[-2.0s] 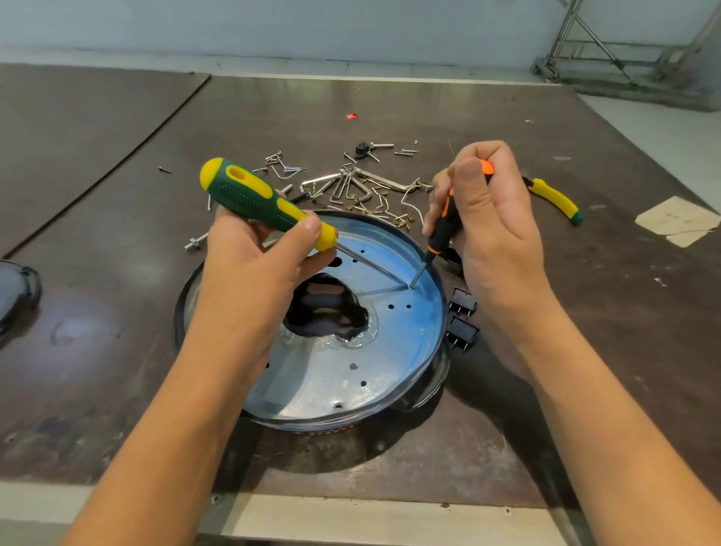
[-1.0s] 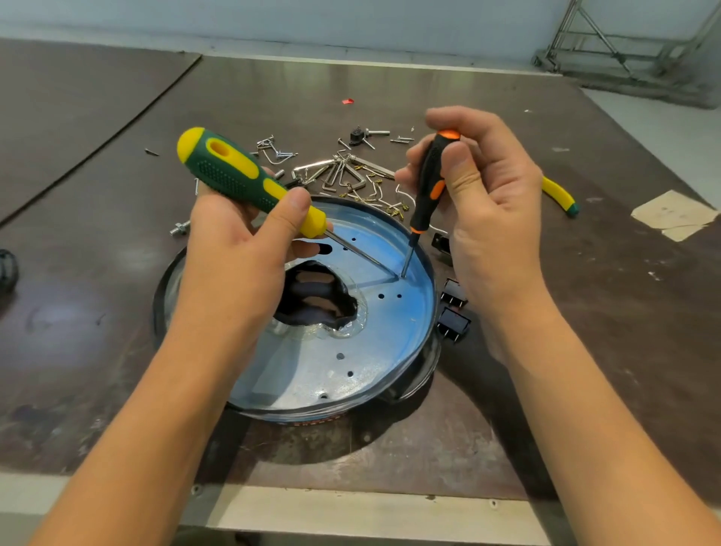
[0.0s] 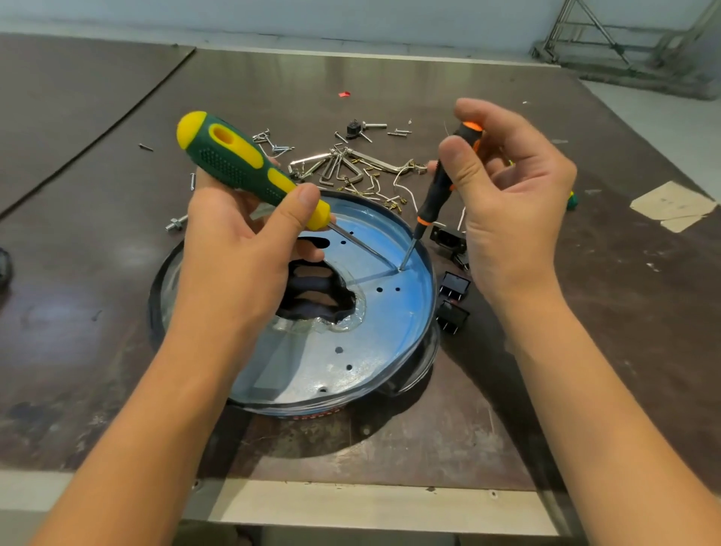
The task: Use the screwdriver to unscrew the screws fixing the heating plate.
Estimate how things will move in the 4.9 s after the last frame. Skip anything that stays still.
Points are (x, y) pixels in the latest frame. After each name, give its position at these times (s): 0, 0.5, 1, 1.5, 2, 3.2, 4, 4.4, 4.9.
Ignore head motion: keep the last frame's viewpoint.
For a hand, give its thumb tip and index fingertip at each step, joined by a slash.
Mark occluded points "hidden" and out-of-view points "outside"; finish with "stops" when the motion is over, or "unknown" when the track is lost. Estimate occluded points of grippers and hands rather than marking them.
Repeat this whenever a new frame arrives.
green and yellow screwdriver: (270, 184) (270, 184) (267, 191) (264, 202) (264, 194) (268, 190) stops
black and orange screwdriver: (435, 197) (421, 205) (421, 196) (426, 194) (434, 194) (435, 193) (439, 195) (435, 193) (431, 201)
left hand: (313, 183)/(287, 176) (311, 188)/(284, 175) (310, 196)/(278, 185) (313, 204)/(284, 195) (312, 197)/(278, 180) (314, 192)/(280, 177) stops
right hand: (439, 146)/(457, 110) (403, 160)/(429, 120) (439, 146)/(440, 106) (458, 138)/(440, 116) (457, 145)/(447, 117) (464, 146)/(454, 116) (461, 154)/(451, 111) (458, 148)/(456, 110) (443, 138)/(440, 122)

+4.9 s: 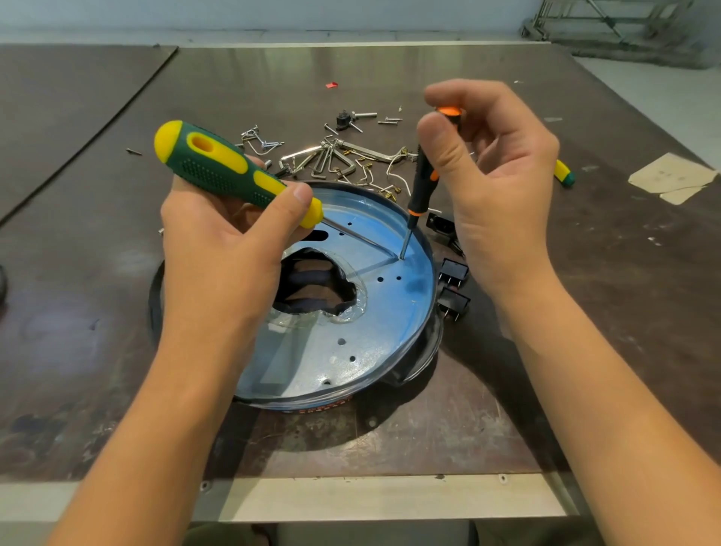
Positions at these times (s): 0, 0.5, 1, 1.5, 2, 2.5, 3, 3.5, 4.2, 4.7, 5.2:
green and yellow screwdriver: (256, 185) (255, 184) (256, 184) (252, 191) (253, 198) (249, 197) (268, 240) (280, 264) (282, 268) stops
left hand: (303, 184)/(264, 168) (306, 185)/(265, 170) (304, 186)/(268, 169) (294, 192)/(267, 183) (293, 198)/(270, 194) (278, 189)/(200, 150) (248, 210)/(218, 211) (246, 262)/(251, 255) (264, 277)/(268, 252) (266, 273)/(267, 261) (272, 280)/(278, 261)
right hand: (433, 120)/(429, 104) (456, 123)/(444, 90) (430, 124)/(433, 97) (411, 136)/(431, 97) (422, 129)/(435, 94) (422, 128)/(435, 98) (453, 125)/(443, 95) (455, 128)/(444, 87) (454, 126)/(441, 85) (458, 125)/(442, 93) (432, 119)/(438, 99)

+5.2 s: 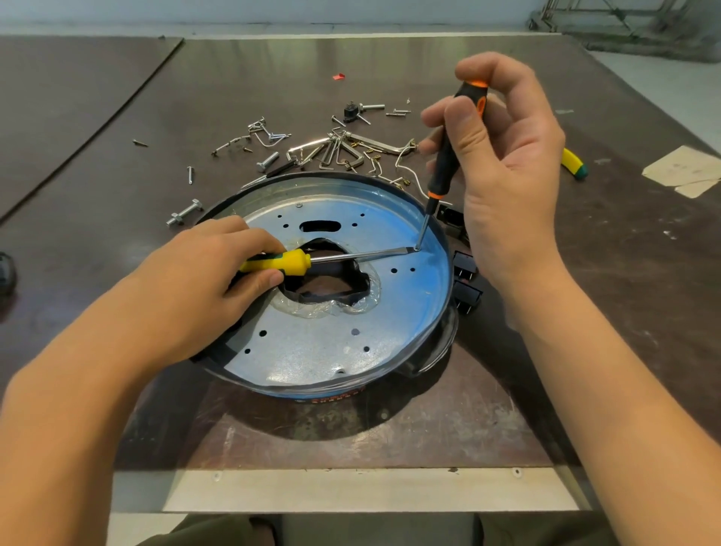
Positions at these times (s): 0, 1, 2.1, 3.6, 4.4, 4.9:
green and yellow screwdriver: (294, 262) (296, 262) (311, 274) (309, 286) (317, 282) (318, 282)
left hand: (283, 270)/(288, 252) (304, 271)/(295, 250) (306, 278)/(345, 248) (317, 294)/(356, 256) (322, 291)/(357, 258) (323, 289)/(356, 257)
right hand: (450, 104)/(455, 84) (434, 111)/(443, 74) (463, 107)/(459, 64) (449, 108)/(449, 84) (478, 104)/(461, 82) (464, 103)/(455, 83)

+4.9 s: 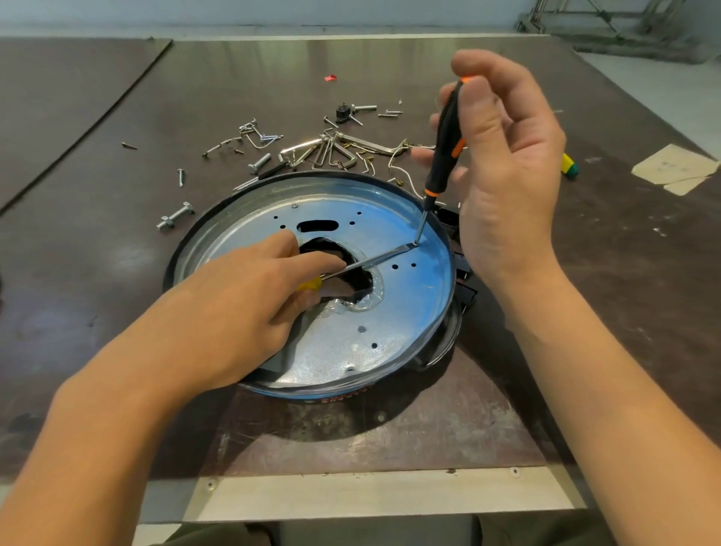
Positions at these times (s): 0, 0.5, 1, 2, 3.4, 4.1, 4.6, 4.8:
right hand: (457, 103)/(447, 83) (451, 104)/(450, 73) (476, 96)/(456, 79) (454, 107)/(451, 68) (441, 107)/(455, 71) (445, 107)/(455, 77) (432, 115)/(450, 75) (466, 103)/(462, 58)

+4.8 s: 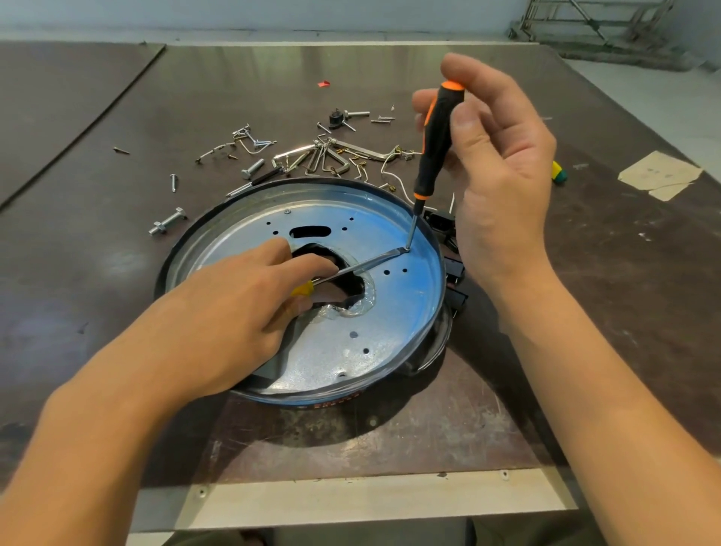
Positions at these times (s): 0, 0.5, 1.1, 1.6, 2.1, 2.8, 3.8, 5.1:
right hand: (454, 114)/(449, 70) (444, 110)/(447, 84) (457, 112)/(447, 76) (431, 120)/(438, 83) (446, 117)/(443, 80) (420, 125)/(437, 83) (437, 118)/(439, 78) (429, 117)/(433, 87)

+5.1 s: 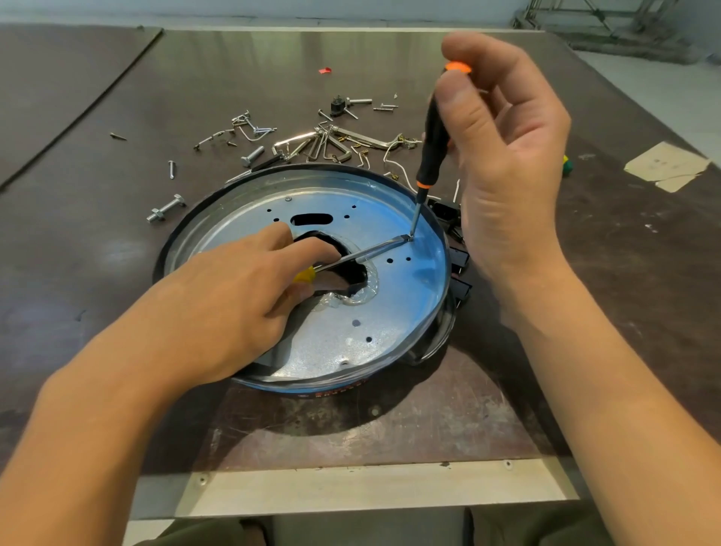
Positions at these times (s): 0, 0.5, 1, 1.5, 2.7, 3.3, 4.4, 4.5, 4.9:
right hand: (437, 97)/(441, 66) (425, 109)/(441, 61) (458, 104)/(444, 60) (439, 102)/(446, 52) (451, 87)/(449, 54) (439, 98)/(446, 54) (454, 91)/(452, 56) (432, 95)/(450, 58) (426, 96)/(444, 54)

